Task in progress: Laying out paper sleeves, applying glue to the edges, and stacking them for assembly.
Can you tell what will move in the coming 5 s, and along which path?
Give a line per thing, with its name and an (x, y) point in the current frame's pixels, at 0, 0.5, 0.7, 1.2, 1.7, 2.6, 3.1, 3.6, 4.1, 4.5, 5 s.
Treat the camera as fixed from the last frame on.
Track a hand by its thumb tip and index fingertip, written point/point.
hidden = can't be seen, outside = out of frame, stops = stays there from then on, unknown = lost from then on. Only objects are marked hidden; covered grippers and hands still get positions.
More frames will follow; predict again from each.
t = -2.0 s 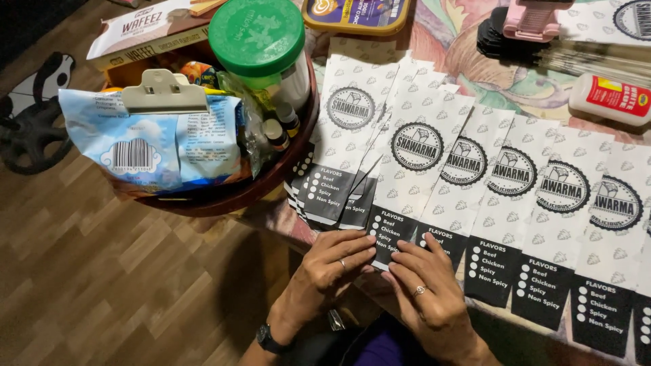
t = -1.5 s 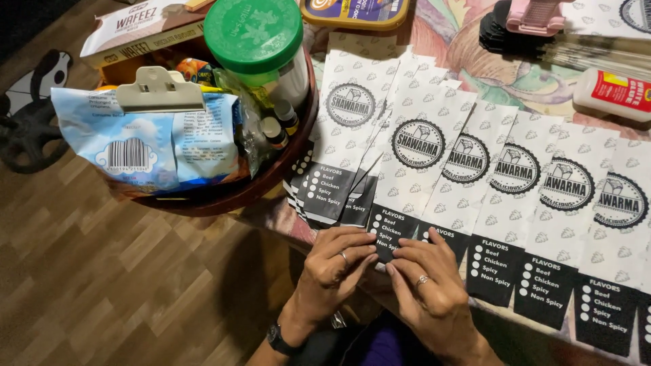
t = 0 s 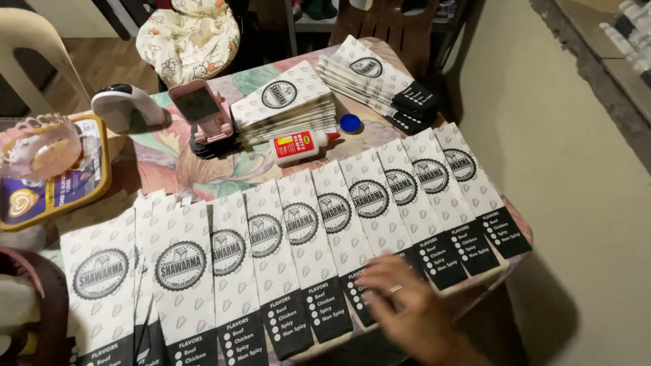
white glue bottle with red label: (301, 146) (301, 146) (301, 146) (309, 149) (593, 210) (582, 238) (591, 240) (564, 248) (570, 245) (583, 252) (520, 263)
right hand: (364, 294)/(358, 279) (471, 206)/(471, 197) (376, 167)/(373, 159) (297, 169)/(312, 138) (588, 220)/(606, 202) (576, 247)/(600, 234) (585, 249)/(610, 239) (560, 259)/(580, 245) (568, 252)/(586, 241) (581, 260)/(599, 251) (516, 273)/(530, 256)

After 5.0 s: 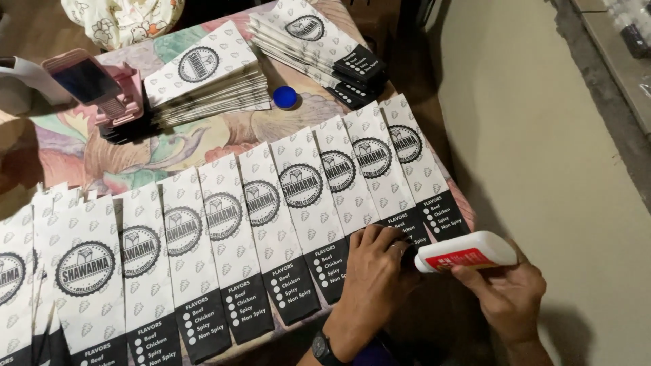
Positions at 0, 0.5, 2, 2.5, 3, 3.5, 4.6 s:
white glue bottle with red label: (466, 253) (484, 251) (469, 254) (436, 265) (477, 256) (419, 270) (398, 281)
left hand: (416, 273)/(406, 246) (421, 263)/(408, 250) (380, 273)/(369, 269) (381, 279)/(373, 256) (351, 275)/(353, 266) (355, 322)/(342, 276) (346, 304)/(342, 274)
right hand: (459, 266)/(475, 247) (478, 262)/(499, 245) (463, 266)/(483, 250) (433, 277)/(445, 257) (475, 267)/(488, 256) (414, 285)/(428, 253) (392, 297)/(409, 277)

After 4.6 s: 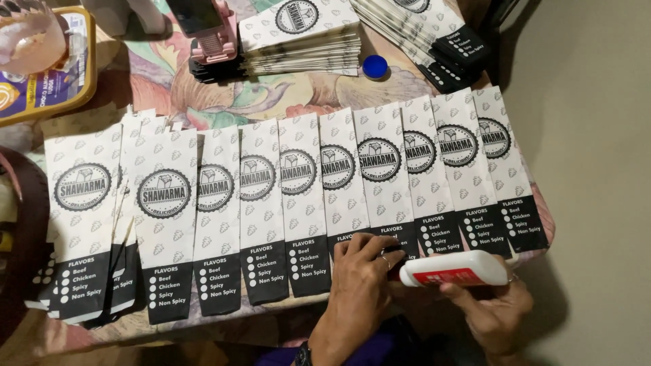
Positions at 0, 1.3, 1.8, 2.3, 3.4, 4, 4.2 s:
white glue bottle with red label: (454, 270) (460, 268) (437, 271) (414, 265) (377, 269) (369, 261) (331, 266)
left hand: (399, 281)/(403, 250) (356, 279)/(356, 269) (337, 284)/(355, 266) (313, 289)/(310, 273) (295, 289)/(309, 273) (273, 296)/(270, 278) (276, 306)/(272, 273)
right hand: (445, 284)/(467, 269) (453, 275)/(479, 249) (430, 283)/(451, 259) (412, 279)/(427, 263) (371, 285)/(391, 261) (366, 278)/(390, 246) (326, 284)/(342, 259)

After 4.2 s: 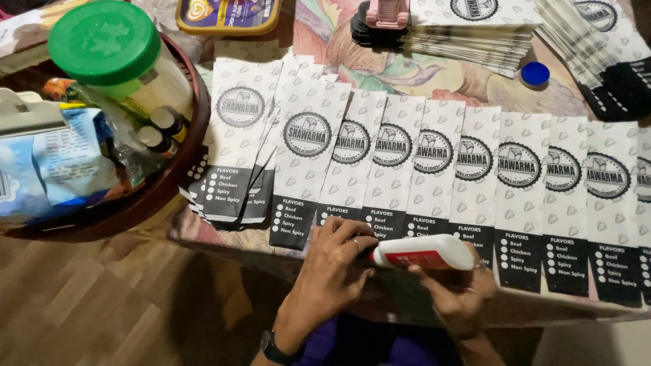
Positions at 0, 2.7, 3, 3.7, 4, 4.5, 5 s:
white glue bottle with red label: (423, 253) (443, 261) (381, 249) (368, 243) (358, 244) (397, 241) (450, 71)
left hand: (371, 271)/(376, 240) (309, 249)/(312, 233) (288, 243)/(284, 233) (282, 250)/(284, 237) (282, 247)/(286, 234) (267, 255)/(283, 234) (325, 290)/(314, 301)
right hand: (414, 268)/(437, 251) (430, 278)/(452, 254) (376, 264)/(400, 239) (368, 255)/(392, 235) (356, 263)/(381, 237) (404, 246)/(414, 240) (453, 58)/(452, 43)

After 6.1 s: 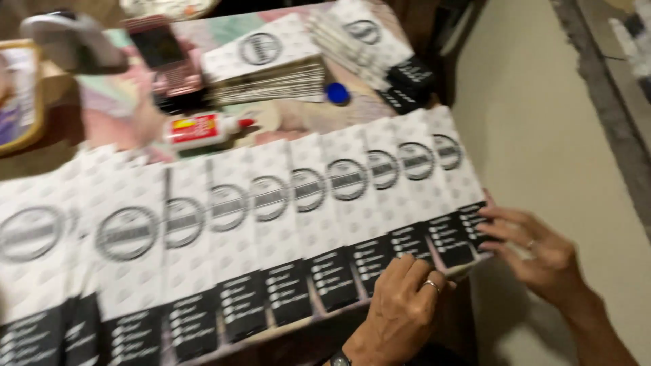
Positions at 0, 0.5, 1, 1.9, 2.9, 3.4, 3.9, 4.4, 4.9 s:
left hand: (447, 273)/(435, 286) (491, 261)/(493, 243) (481, 253)/(491, 242) (479, 238)/(479, 234) (449, 265)/(462, 237) (450, 258)/(454, 253) (454, 264)/(453, 264) (443, 251)/(440, 252) (445, 267)/(443, 238)
right hand: (486, 241)/(481, 226) (500, 251)/(500, 234) (515, 246)/(508, 237) (494, 230)/(506, 217) (506, 226)/(497, 219) (473, 262)/(472, 250) (492, 260)/(476, 252) (469, 242)/(479, 250) (468, 237)/(469, 231)

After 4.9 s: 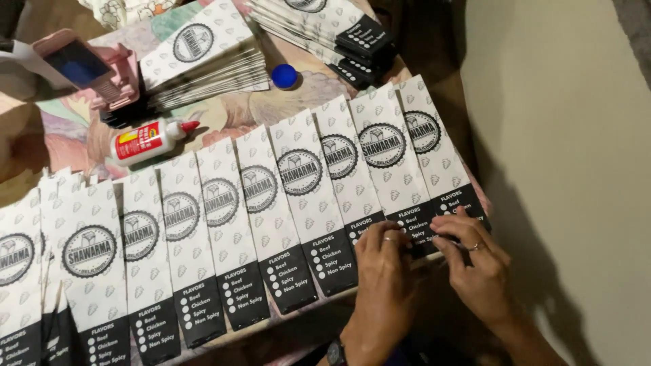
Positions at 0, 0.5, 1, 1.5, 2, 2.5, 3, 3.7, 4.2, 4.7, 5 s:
left hand: (414, 269)/(408, 238) (412, 265)/(413, 248) (408, 258)/(412, 247) (377, 291)/(392, 265) (365, 285)/(370, 273) (366, 280)/(368, 284) (370, 279)/(365, 267) (373, 284)/(377, 279) (374, 281)/(381, 270) (382, 280)/(382, 270) (367, 301)/(375, 283)
right hand: (436, 236)/(435, 230) (431, 238)/(434, 226) (437, 236)/(435, 231) (449, 235)/(427, 231) (403, 278)/(396, 263) (400, 271)/(396, 263) (385, 262)/(391, 250) (411, 245)/(409, 238) (415, 240)/(407, 234) (406, 246)/(405, 242) (410, 248)/(401, 243)

